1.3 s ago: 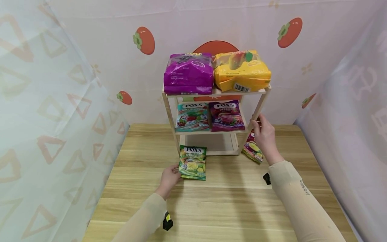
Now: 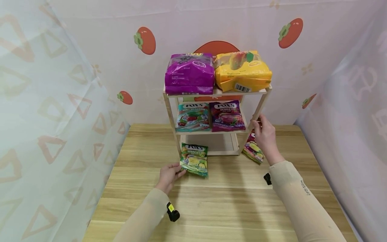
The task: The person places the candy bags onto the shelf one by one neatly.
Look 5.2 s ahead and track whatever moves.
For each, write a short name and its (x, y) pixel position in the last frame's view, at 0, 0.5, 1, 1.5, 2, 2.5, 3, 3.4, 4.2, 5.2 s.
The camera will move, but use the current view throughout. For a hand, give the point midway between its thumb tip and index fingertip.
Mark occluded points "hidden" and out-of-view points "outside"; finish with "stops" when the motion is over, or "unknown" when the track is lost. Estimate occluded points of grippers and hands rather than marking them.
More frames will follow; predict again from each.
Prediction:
green Fox's candy bag: (194, 159) (194, 155) (194, 152) (194, 152) (195, 152) (194, 151) (193, 149) (193, 148) (194, 146) (194, 144)
left hand: (178, 166) (178, 161) (178, 160) (179, 162) (182, 164) (182, 161) (181, 158) (181, 157) (182, 155) (182, 152)

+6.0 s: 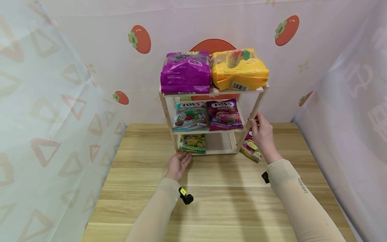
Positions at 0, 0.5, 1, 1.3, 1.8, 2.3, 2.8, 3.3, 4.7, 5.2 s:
left hand: (179, 152) (179, 154) (175, 152) (171, 151) (170, 139) (169, 131) stops
right hand: (249, 117) (249, 117) (249, 118) (248, 117) (253, 118) (262, 132) (265, 146) (268, 155) (262, 156) (258, 155)

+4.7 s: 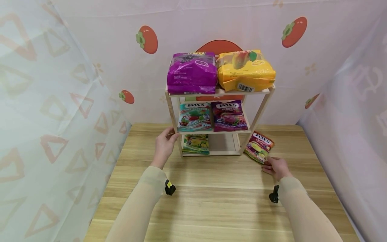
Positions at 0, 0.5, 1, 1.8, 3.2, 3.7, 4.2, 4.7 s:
red and yellow Fox's Fruits candy bag: (259, 147) (259, 147) (259, 148) (262, 148) (261, 150) (260, 154) (258, 157) (257, 159)

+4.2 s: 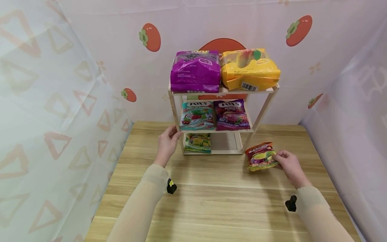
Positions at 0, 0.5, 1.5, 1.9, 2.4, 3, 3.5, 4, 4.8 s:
red and yellow Fox's Fruits candy bag: (261, 157) (260, 159) (257, 164) (255, 166) (252, 167) (249, 167) (247, 166) (245, 165) (244, 165)
right hand: (271, 157) (271, 159) (268, 163) (265, 164) (263, 164) (258, 164) (256, 164) (255, 164) (253, 164)

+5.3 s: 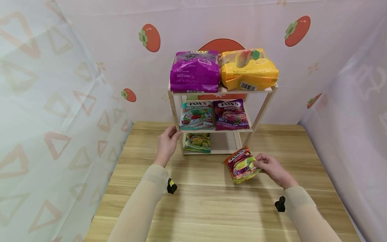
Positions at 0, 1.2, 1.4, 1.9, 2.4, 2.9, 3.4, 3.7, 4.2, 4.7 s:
red and yellow Fox's Fruits candy bag: (242, 165) (238, 164) (237, 163) (235, 160) (233, 159) (232, 161) (230, 160) stops
right hand: (252, 164) (249, 163) (248, 163) (245, 161) (242, 159) stops

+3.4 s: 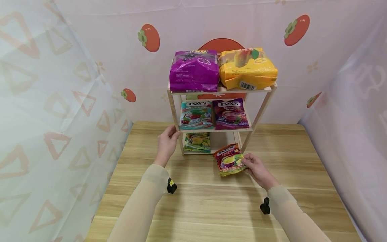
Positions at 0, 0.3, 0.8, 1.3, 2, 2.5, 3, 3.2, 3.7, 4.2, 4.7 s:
red and yellow Fox's Fruits candy bag: (230, 160) (229, 160) (229, 160) (230, 158) (230, 159) (230, 161) (229, 156) (228, 154) (228, 154) (228, 152) (228, 150)

